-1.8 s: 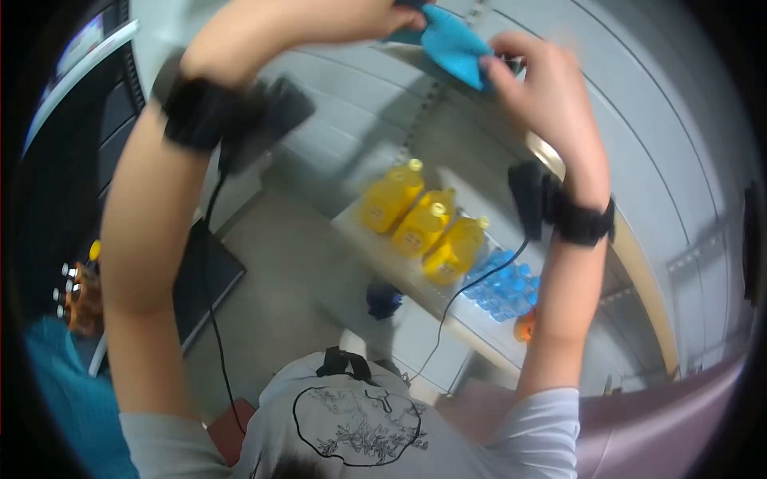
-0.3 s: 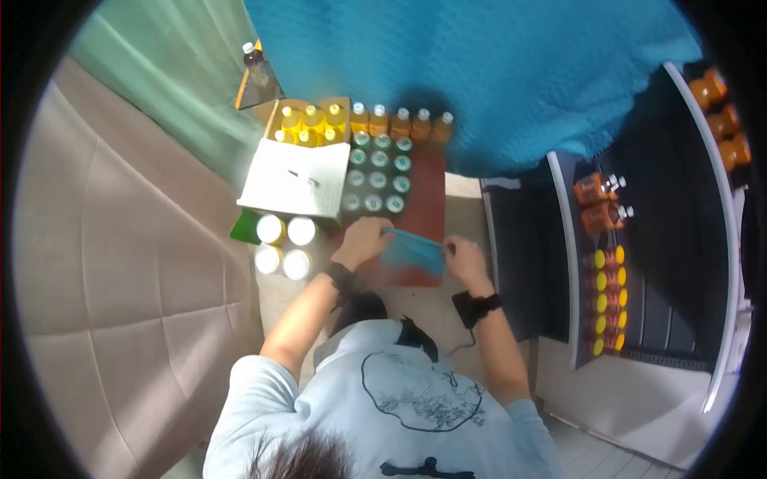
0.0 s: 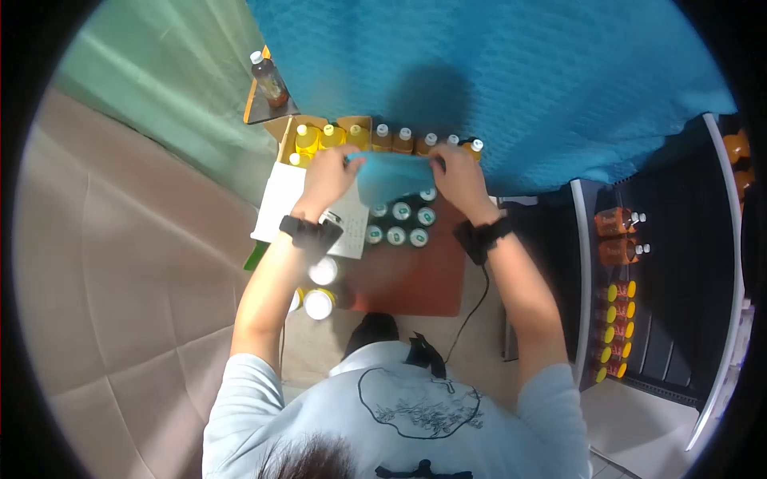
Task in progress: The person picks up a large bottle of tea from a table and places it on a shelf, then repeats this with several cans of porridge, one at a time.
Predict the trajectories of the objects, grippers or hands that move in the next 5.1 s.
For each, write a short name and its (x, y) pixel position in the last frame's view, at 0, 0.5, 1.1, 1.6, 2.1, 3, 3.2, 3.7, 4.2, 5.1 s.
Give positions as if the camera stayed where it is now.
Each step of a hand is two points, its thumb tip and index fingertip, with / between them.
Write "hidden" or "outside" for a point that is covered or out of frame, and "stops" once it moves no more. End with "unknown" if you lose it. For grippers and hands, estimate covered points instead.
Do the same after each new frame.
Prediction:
blue cloth: (393, 175) (360, 144) (362, 151) (362, 151) (362, 151) (362, 151) hidden hidden hidden hidden
large bottle of amber tea: (612, 253) (612, 253) (612, 253) (612, 253) (612, 253) (612, 253) (615, 253) (615, 253) (624, 261) (585, 449)
left hand: (361, 162)/(358, 156) (340, 140)/(334, 125) (401, 209)/(405, 205) (488, 276)/(491, 273) (542, 323)/(541, 321) (619, 246)/(626, 236) (618, 249)/(629, 235) (619, 252)/(630, 236) (628, 261)/(642, 245) (593, 449)/(610, 449)
right hand: (436, 162)/(434, 158) (391, 140)/(393, 129) (501, 320)/(500, 321) (525, 368)/(520, 366) (541, 388)/(537, 385) (617, 276)/(624, 278) (623, 267)/(633, 272) (621, 257)/(628, 264) (628, 269)/(640, 274) (582, 462)/(581, 476)

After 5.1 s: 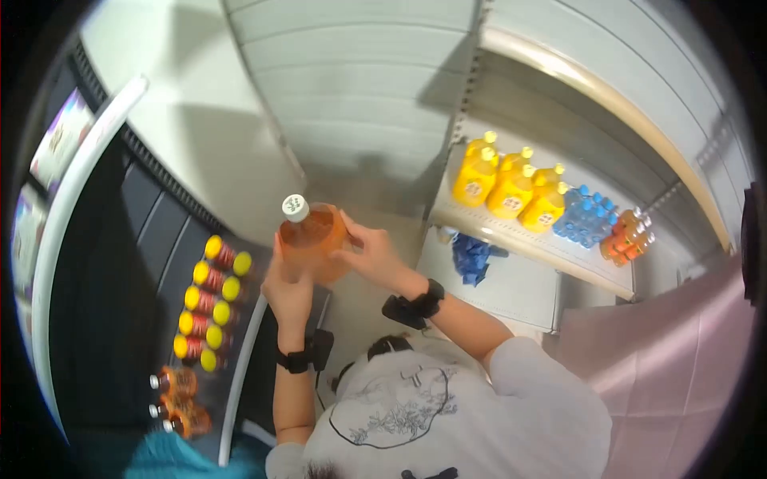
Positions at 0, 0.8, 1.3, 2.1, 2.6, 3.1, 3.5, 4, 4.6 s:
large bottle of amber tea: (314, 242) outside (536, 5) stops
left hand: (311, 262)/(278, 233) outside outside outside outside outside (400, 135)/(401, 137) (315, 268)/(312, 266) (223, 358)/(224, 356)
right hand: (337, 253)/(342, 209) outside outside outside outside/(553, 1) outside (462, 155)/(456, 152) (376, 234)/(372, 234) (254, 313)/(257, 314)

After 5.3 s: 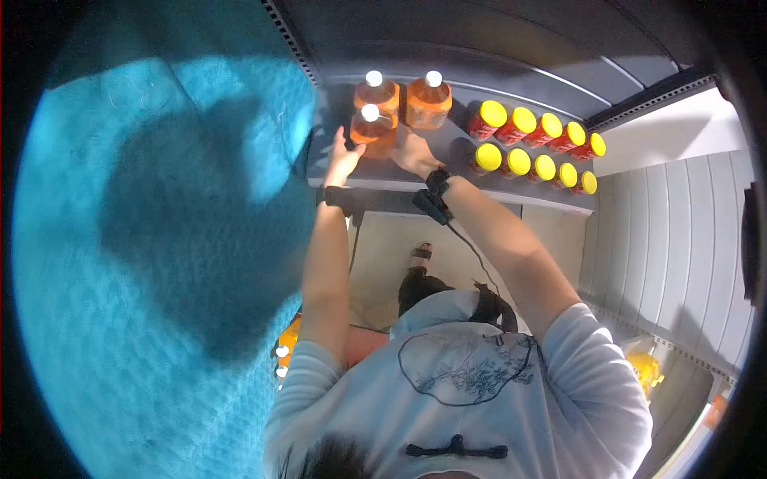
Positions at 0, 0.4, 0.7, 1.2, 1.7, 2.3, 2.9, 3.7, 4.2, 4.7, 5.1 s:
large bottle of amber tea: (374, 132) (375, 134) (408, 154) (597, 242) (681, 373) hidden hidden hidden hidden hidden hidden
left hand: (362, 146)/(339, 126) (372, 153)/(362, 132) (405, 173)/(392, 149) (592, 248)/(596, 231) (685, 390)/(694, 376) unknown
right hand: (386, 150)/(398, 130) (378, 147)/(386, 128) (419, 173)/(430, 145) (617, 276)/(624, 262) (681, 404)/(685, 398) unknown

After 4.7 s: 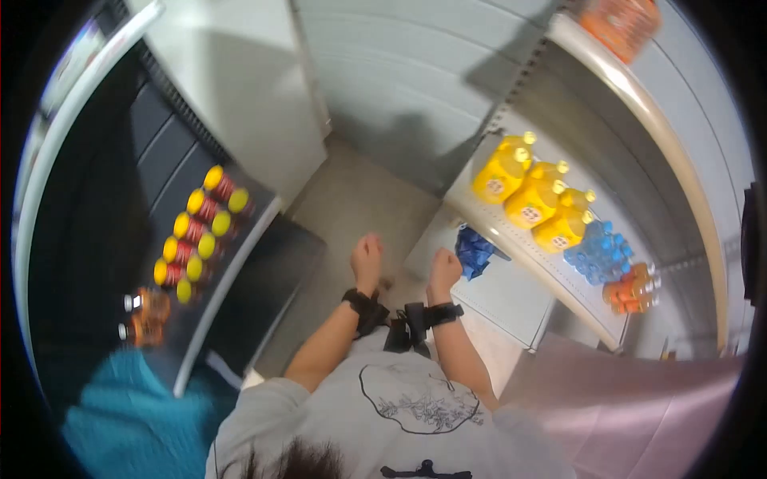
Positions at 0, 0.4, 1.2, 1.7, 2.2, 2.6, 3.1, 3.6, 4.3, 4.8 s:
large bottle of amber tea: (151, 304) (151, 304) (151, 304) (147, 304) (154, 303) (154, 315) (146, 291) (300, 252) (722, 113) (678, 78)
left hand: (371, 235)/(376, 240) (315, 251)/(325, 253) (156, 322)/(157, 323) (144, 316)/(131, 316) (151, 316)/(145, 314) (154, 325)/(147, 324) (139, 312)/(127, 302) (280, 286)/(253, 235) unknown
right hand: (442, 250)/(437, 254) (404, 259)/(399, 263) (187, 287)/(190, 280) (151, 310)/(152, 297) (152, 306)/(151, 294) (151, 320)/(146, 308) (144, 304)/(142, 282) (308, 289)/(329, 248) unknown

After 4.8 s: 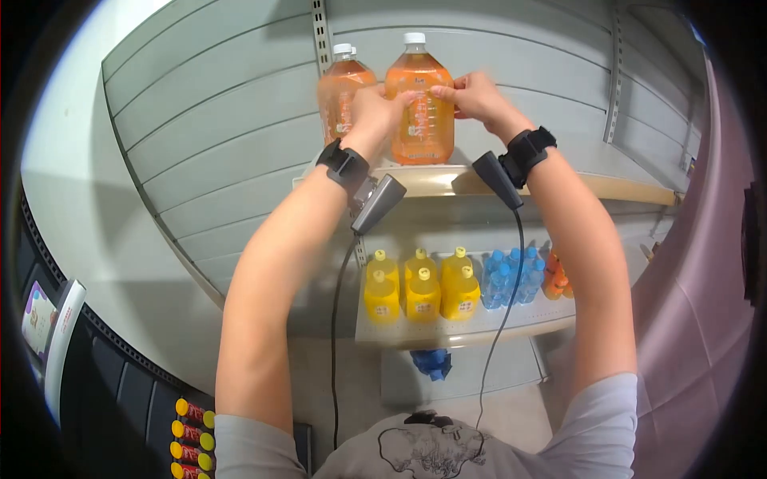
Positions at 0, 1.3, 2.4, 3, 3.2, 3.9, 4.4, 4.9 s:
large bottle of amber tea: (419, 108) (409, 98) stops
left hand: (415, 95)/(402, 97) (407, 96)/(402, 95) (411, 84)/(407, 86) (354, 263)/(366, 255) (310, 378)/(317, 374) (225, 478)/(225, 472) unknown
right hand: (431, 91)/(441, 99) (419, 85)/(430, 91) (424, 80)/(438, 86) (477, 248)/(456, 234) (377, 360)/(373, 356) (238, 442)/(241, 440) outside outside

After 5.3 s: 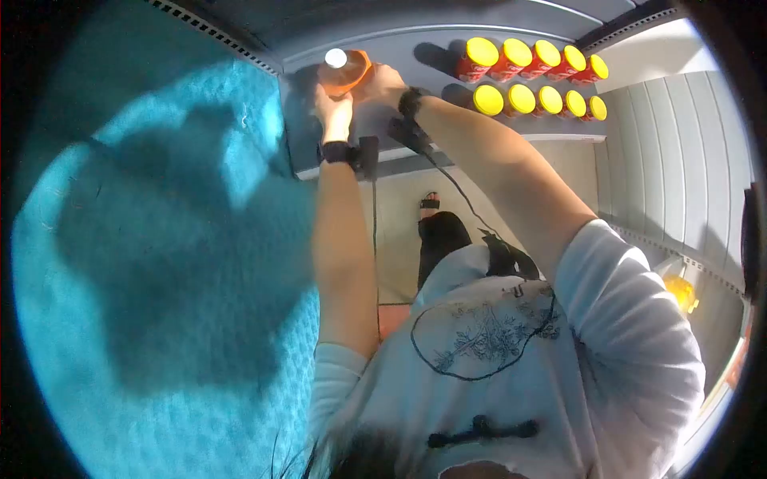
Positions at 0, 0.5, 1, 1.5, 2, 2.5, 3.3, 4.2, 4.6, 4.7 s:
large bottle of amber tea: (344, 73) (486, 100) (692, 262) hidden hidden hidden hidden hidden hidden hidden
left hand: (347, 91)/(325, 83) (493, 122)/(467, 89) (687, 272)/(701, 242) unknown
right hand: (350, 95)/(359, 80) (515, 127)/(516, 95) (691, 291)/(706, 276) unknown

